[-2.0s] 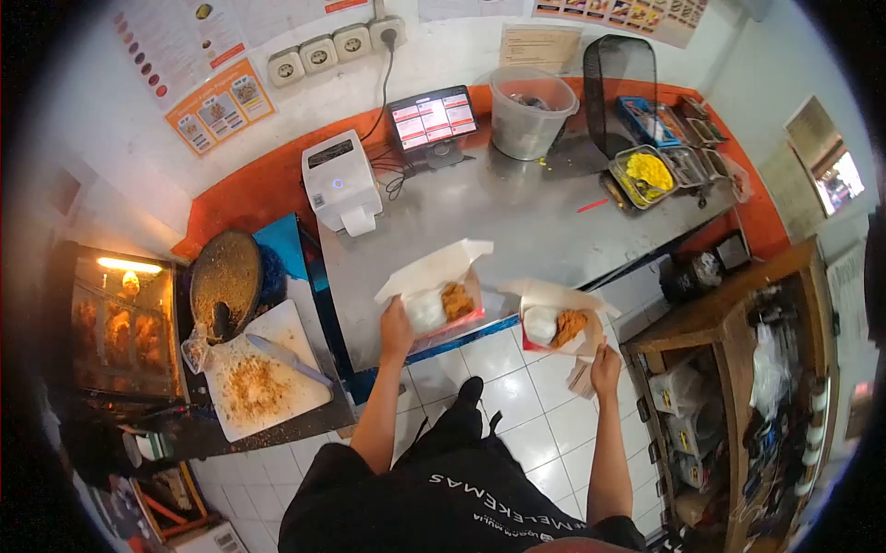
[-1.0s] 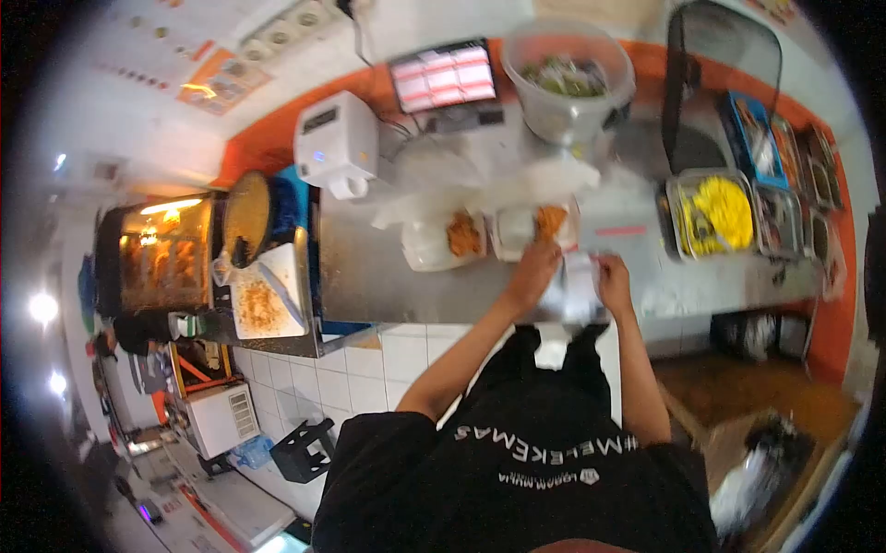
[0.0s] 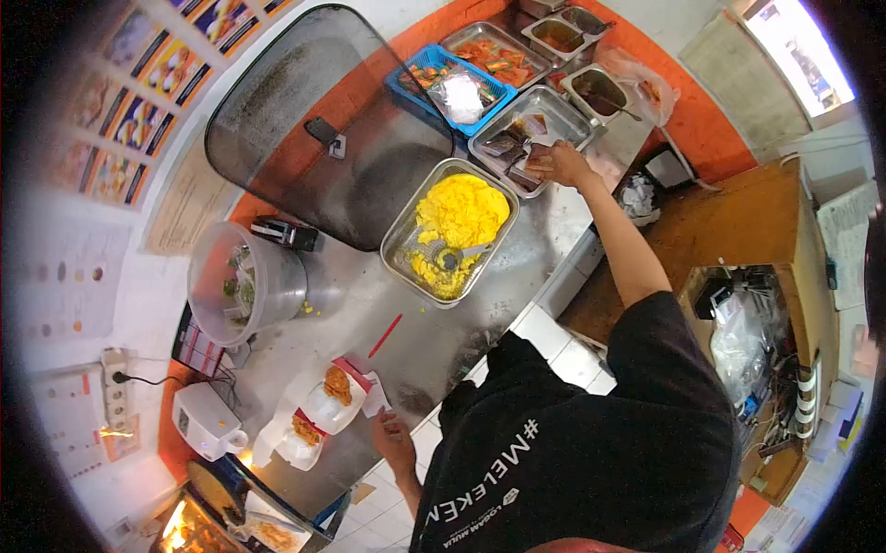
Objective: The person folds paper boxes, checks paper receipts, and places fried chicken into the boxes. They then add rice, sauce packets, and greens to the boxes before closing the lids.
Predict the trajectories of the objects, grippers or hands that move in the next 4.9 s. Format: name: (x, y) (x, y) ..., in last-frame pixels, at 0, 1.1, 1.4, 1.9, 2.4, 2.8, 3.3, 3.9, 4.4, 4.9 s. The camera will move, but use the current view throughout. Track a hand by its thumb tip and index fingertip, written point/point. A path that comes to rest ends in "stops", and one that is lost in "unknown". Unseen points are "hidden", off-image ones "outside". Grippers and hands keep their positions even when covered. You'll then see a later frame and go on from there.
orange sauce packet: (532, 162) (422, 270) (373, 391) (308, 469) (306, 453) stops
orange sauce packet: (532, 162) (431, 267) (382, 370) (335, 410) (347, 407) stops
left hand: (400, 423)/(385, 407) (411, 316)/(383, 294) (370, 399)/(362, 394) (304, 475)/(304, 471) (297, 459)/(294, 454) (219, 417)/(206, 410) (223, 417)/(215, 413) (209, 365)/(187, 360) (215, 432)/(217, 432) (290, 464)/(293, 462)
right hand: (542, 164)/(544, 157) (440, 263)/(441, 263) (388, 371)/(392, 368) (332, 418)/(332, 412) (348, 414)/(343, 408) (426, 403)/(425, 388) (482, 379)/(496, 368) (485, 362)/(487, 360) (458, 374)/(465, 371) (376, 370)/(378, 363)

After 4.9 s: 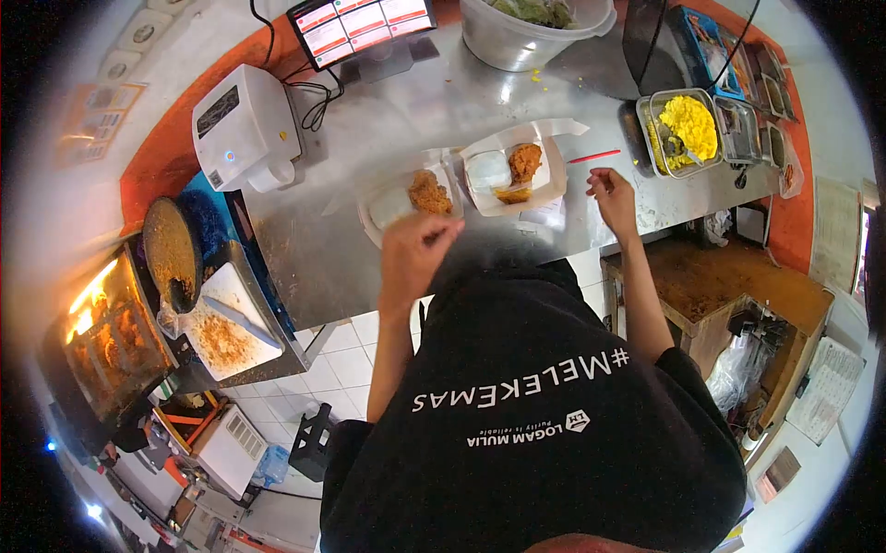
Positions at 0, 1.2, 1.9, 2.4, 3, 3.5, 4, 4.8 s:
paper meal box with rice and fried chicken: (512, 173) (512, 173) (512, 173) (512, 173) (539, 178) stops
small bag of greens: hidden hidden (545, 159) (559, 178) hidden hidden hidden hidden
small bag of greens: hidden hidden (506, 183) (382, 237) stops
left hand: (456, 219)/(453, 219) (516, 11)/outside (555, 182)/(535, 164) (485, 182)/(470, 147) (549, 223)/(527, 190) (535, 207)/(511, 170) (523, 223)/(513, 186) (531, 204)/(531, 184)
right hand: (592, 177)/(590, 174) (655, 178)/(650, 173) (640, 172)/(634, 167) (584, 149)/(570, 119) (555, 222)/(556, 177) (574, 189)/(573, 155) (574, 205)/(564, 171) (570, 188)/(563, 162)

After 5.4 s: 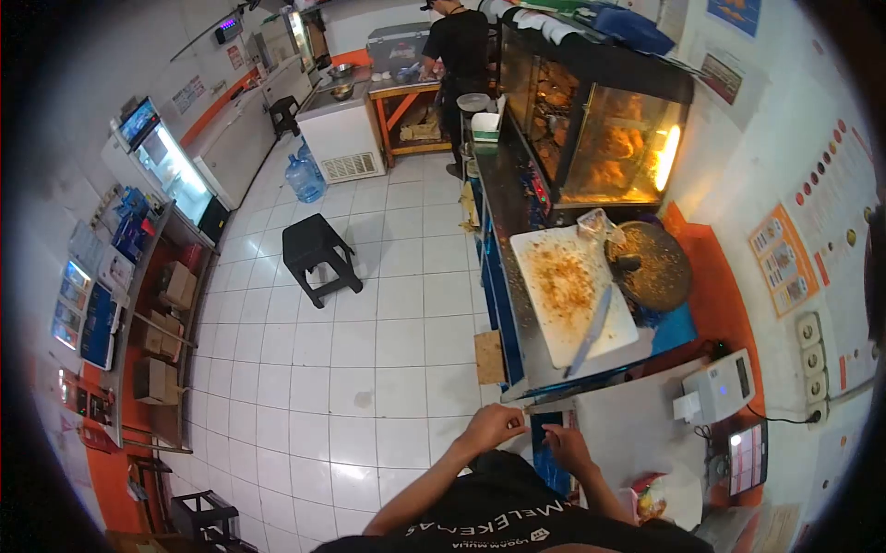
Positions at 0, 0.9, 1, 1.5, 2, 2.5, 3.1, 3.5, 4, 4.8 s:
white order receipt: hidden (568, 37) (577, 43) (586, 49) stops
left hand: (524, 426)/(522, 422) (375, 267)/(369, 258) (392, 238)/(392, 228) (471, 60)/(481, 53) (517, 33)/(526, 18) (546, 38)/(556, 22) (509, 21)/(514, 12) (523, 23)/(530, 10) stops
right hand: (549, 435)/(545, 427) (562, 41)/(576, 29) (567, 43)/(582, 33) (571, 41)/(586, 35) (547, 27)/(556, 20) (555, 33)/(563, 22) (514, 27)/(522, 14) (525, 25)/(530, 12) stops

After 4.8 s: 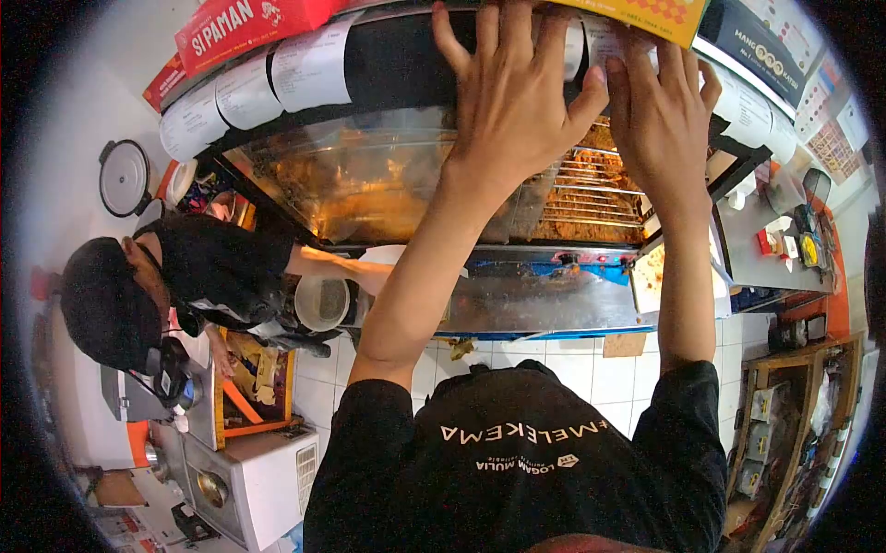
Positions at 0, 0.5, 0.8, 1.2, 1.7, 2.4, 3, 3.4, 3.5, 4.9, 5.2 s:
white order receipt: (609, 48) hidden hidden hidden hidden (651, 75) stops
long white order receipt: hidden (358, 313) (358, 313) (358, 313) (396, 289) (355, 180) (377, 97) (395, 93) (399, 91) (458, 56) (459, 52)
left hand: (602, 73)/outside (625, 71)/(577, 10) (432, 287)/(423, 272) (403, 331)/(389, 314) (403, 318)/(383, 296) (381, 184)/(385, 142) (344, 72)/(366, 17) (391, 66)/(408, 5) (396, 61)/(413, 3) (460, 55)/outside (456, 62)/outside
right hand: (614, 62)/(619, 25) (647, 84)/(633, 41) (521, 266)/(517, 250) (435, 307)/(430, 293) (437, 294)/(434, 290) (464, 151)/(463, 122) (439, 49)/(438, 17) (442, 52)/(448, 22) (443, 53)/(450, 24) (560, 65)/(547, 9) (564, 66)/(551, 10)

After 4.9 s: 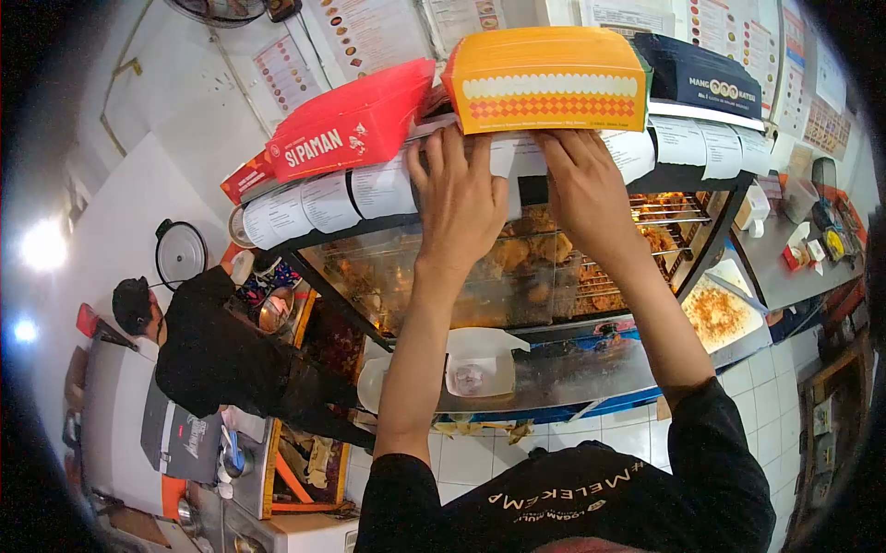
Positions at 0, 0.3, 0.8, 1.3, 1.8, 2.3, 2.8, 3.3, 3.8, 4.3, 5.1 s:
white order receipt: (383, 188) (383, 188) (394, 172) (417, 177) (417, 177) (417, 177) (417, 177) (417, 177) (417, 177) (417, 177) hidden
white order receipt: (330, 203) (330, 203) (330, 203) (326, 202) (353, 196) (359, 193) (359, 193) (359, 193) (359, 193) (359, 193) hidden
white order receipt: (284, 216) (284, 216) (284, 216) (284, 216) (284, 216) (284, 216) (287, 215) (291, 215) (311, 207) (315, 205) hidden
left hand: (488, 174)/(481, 126) (486, 180)/(480, 132) (419, 188)/(397, 155) (350, 203)/(329, 173) (361, 207)/(355, 163) (324, 199)/(306, 180) (321, 201)/(300, 183) (327, 203)/(310, 179) (329, 209)/(317, 175) (275, 218)/(265, 197) (402, 273)/(394, 271)
right hand: (557, 169)/(540, 129) (559, 169)/(542, 128) (590, 266)/(571, 240) (655, 298)/(644, 285) (657, 316)/(647, 307) (666, 328)/(661, 321) (661, 335)/(657, 329) (675, 350)/(671, 344) (669, 351)/(666, 345) (679, 355)/(677, 347) (690, 352)/(689, 346)

